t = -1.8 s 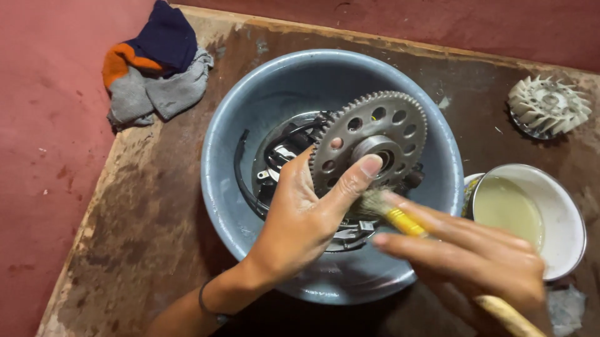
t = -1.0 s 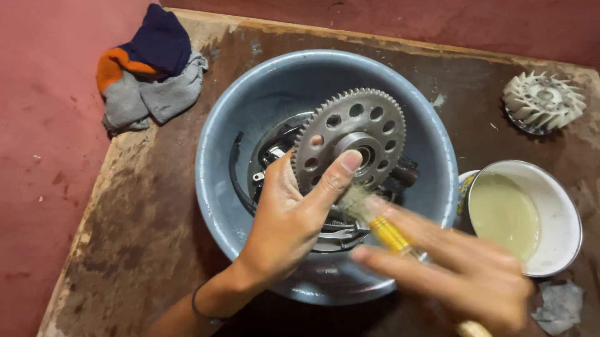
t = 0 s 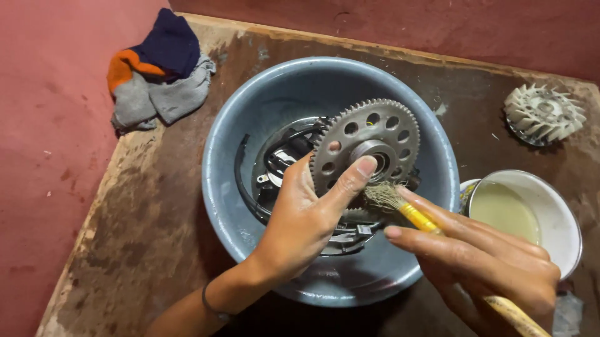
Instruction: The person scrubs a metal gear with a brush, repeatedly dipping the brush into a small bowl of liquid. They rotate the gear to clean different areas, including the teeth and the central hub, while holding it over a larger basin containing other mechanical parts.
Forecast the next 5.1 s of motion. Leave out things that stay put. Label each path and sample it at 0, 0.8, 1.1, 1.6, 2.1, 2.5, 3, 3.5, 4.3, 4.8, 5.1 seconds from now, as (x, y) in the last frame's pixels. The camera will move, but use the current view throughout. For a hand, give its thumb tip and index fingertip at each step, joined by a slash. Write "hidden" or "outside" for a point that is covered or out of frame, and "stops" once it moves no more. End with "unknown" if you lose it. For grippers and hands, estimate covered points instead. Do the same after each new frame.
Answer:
perforated metal gear: (367, 151) (382, 150) (367, 152) (371, 156) (368, 156) (361, 158) (350, 150) (387, 167) (382, 185) (368, 191) (366, 192)
paintbrush with yellow wooden handle: (422, 222) (408, 203) (397, 204) (385, 223) (386, 235) (372, 236) (400, 221) (406, 222) (475, 189) (404, 219) (450, 206)
left hand: (367, 165)/(380, 147) (331, 141)/(386, 151) (313, 137)/(369, 141) (314, 139)/(368, 145) (311, 132)/(368, 139) (311, 135)/(371, 145) (294, 130)/(359, 130) (335, 150)/(394, 162) (360, 165)/(404, 166) (384, 225)/(392, 187) (383, 220)/(388, 191)
right hand: (410, 250)/(394, 228) (395, 226)/(381, 207) (385, 230)/(369, 211) (378, 243)/(359, 223) (391, 260)/(368, 236) (383, 246)/(360, 228) (399, 241)/(381, 222) (401, 243)/(385, 227) (476, 194)/(470, 175) (410, 241)/(389, 221) (436, 256)/(415, 222)

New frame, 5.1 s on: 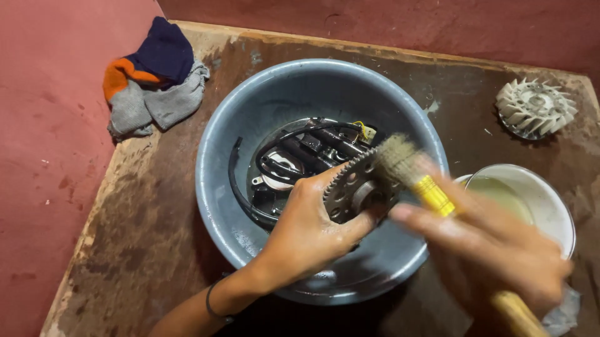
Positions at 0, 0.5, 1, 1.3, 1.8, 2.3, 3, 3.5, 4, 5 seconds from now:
perforated metal gear: (359, 189) (351, 193) (371, 182) (347, 183) (340, 199) (345, 186) (333, 201) (341, 192) (346, 195) (363, 193)
paintbrush with yellow wooden handle: (438, 199) (410, 219) (369, 267) (397, 223) (396, 250) (410, 234) (406, 251) (405, 245) (419, 228) (365, 288)
left hand: (376, 216)/(381, 187) (370, 219)/(378, 184) (373, 219)/(377, 184) (360, 211)/(365, 180) (351, 222)/(361, 190) (352, 218)/(358, 184) (352, 219)/(347, 198) (359, 221)/(359, 193) (355, 225)/(365, 193) (359, 232)/(357, 204)
right hand: (426, 248)/(404, 216) (405, 246)/(381, 222) (370, 286)/(346, 251) (397, 255)/(371, 223) (395, 278)/(361, 239) (409, 270)/(378, 235) (406, 286)/(370, 244) (405, 278)/(374, 243) (405, 269)/(379, 242) (355, 282)/(338, 266)

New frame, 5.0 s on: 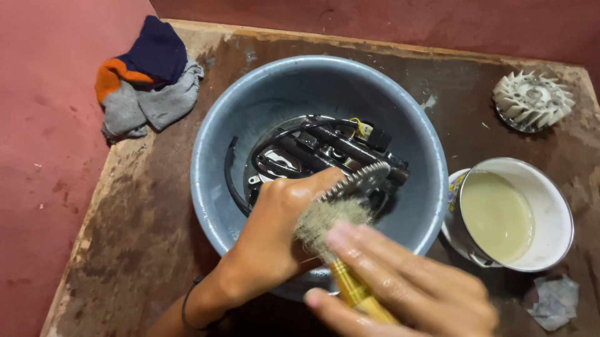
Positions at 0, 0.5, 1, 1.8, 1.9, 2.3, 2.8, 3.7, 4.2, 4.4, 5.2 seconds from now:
perforated metal gear: (352, 190) (354, 187) (358, 173) (352, 177) (353, 178) (354, 178) (354, 181) (340, 183) (337, 181) (331, 172) (328, 170)
paintbrush with yellow wooden handle: (354, 287) (422, 236) (402, 237) (415, 233) (439, 250) (401, 220) (462, 216) (451, 205) (462, 201) (412, 204) (419, 194)
left hand: (348, 230)/(346, 201) (334, 220)/(347, 162) (321, 212)/(343, 160) (321, 209)/(335, 162) (321, 212)/(337, 161) (325, 210)/(340, 161) (330, 212)/(344, 166) (335, 204)/(340, 163) (340, 204)/(346, 160) (340, 199)/(337, 178) (350, 190)/(349, 160)
right hand: (345, 281)/(325, 266) (398, 277)/(374, 255) (395, 262)/(375, 239) (410, 260)/(386, 233) (421, 271)/(403, 245) (407, 248)/(386, 224) (445, 242)/(439, 221) (437, 218)/(434, 205) (431, 212)/(426, 201) (405, 218)/(389, 205) (405, 214)/(397, 199)

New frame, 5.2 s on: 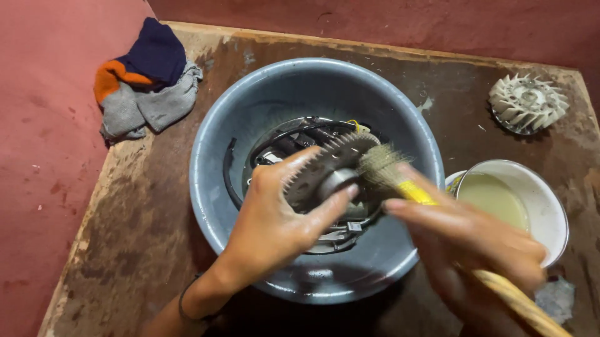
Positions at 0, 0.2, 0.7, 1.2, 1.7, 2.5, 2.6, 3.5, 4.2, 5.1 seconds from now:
perforated metal gear: (330, 173) (319, 156) (318, 147) (325, 151) (324, 154) (322, 151) (327, 154) (330, 157) (327, 155) (343, 164)
paintbrush with yellow wooden handle: (421, 198) (388, 211) (380, 193) (394, 197) (355, 222) (390, 222) (381, 224) (397, 197) (379, 198) (348, 236)
left hand: (352, 194)/(351, 164) (342, 172)/(343, 148) (336, 158)/(340, 139) (344, 161)/(349, 144) (341, 161)/(347, 144) (342, 160)/(349, 144) (345, 163)/(352, 147) (346, 161)/(356, 149) (335, 154)/(351, 146) (331, 147)/(353, 154)
right hand: (406, 217)/(399, 203) (388, 228)/(378, 211) (383, 225)/(366, 202) (380, 223)/(364, 204) (359, 231)/(345, 214) (392, 257)/(355, 231) (381, 257)/(344, 229) (384, 232)/(375, 205) (396, 227)/(379, 204) (362, 246)/(342, 223)

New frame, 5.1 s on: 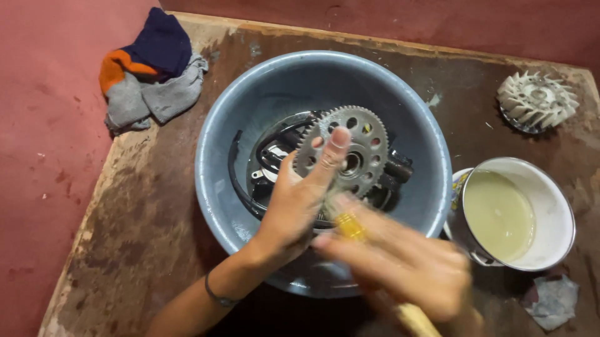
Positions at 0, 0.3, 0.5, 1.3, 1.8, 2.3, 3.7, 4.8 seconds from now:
perforated metal gear: (346, 156) (345, 154) (335, 154) (330, 148) (325, 147) (331, 151) (341, 167) (361, 154)
paintbrush with yellow wooden handle: (352, 228) (382, 203) (366, 196) (376, 210) (393, 191) (387, 198) (414, 222) (437, 200)
left hand: (334, 139)/(355, 147) (332, 134)/(354, 142) (318, 129)/(353, 133) (298, 125)/(340, 123) (299, 126)/(338, 121) (302, 127)/(341, 122) (341, 152)/(360, 142) (363, 187)/(360, 158)
right hand: (365, 239)/(345, 215) (371, 232)/(358, 207) (383, 230)/(360, 206) (383, 216)/(362, 201) (384, 218)/(364, 203) (378, 222)/(356, 203) (424, 245)/(398, 222) (416, 208)/(396, 190)

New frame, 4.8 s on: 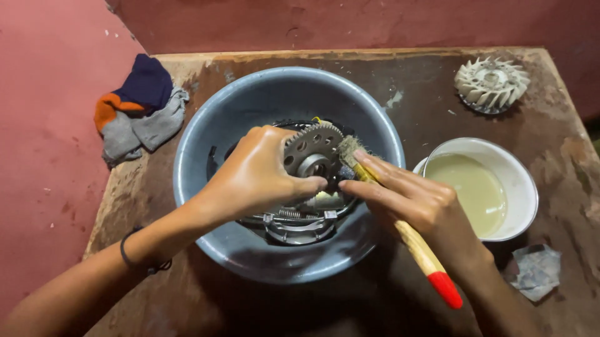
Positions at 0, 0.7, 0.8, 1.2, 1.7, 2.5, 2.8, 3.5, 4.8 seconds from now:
perforated metal gear: (314, 159) (318, 180) (318, 177) (307, 170) (315, 167) (301, 183) (300, 185) (289, 179) (282, 149)
paintbrush with yellow wooden handle: (380, 192) (384, 190) (382, 198) (355, 197) (332, 232) (357, 209) (352, 215) (372, 195) (398, 183)
left hand: (318, 188)/(316, 163) (322, 200)/(322, 173) (320, 198)/(320, 172) (320, 191)/(321, 165) (316, 202)/(314, 180) (317, 203)/(316, 177) (315, 207)/(318, 175) (313, 198)/(313, 166) (298, 151)/(305, 136)
right hand: (365, 201)/(342, 186) (383, 202)/(359, 189) (376, 219)/(350, 200) (355, 210)/(328, 195) (334, 228)/(310, 217) (353, 226)/(329, 211) (350, 235)/(325, 218) (364, 211)/(350, 208) (386, 189)/(377, 176)

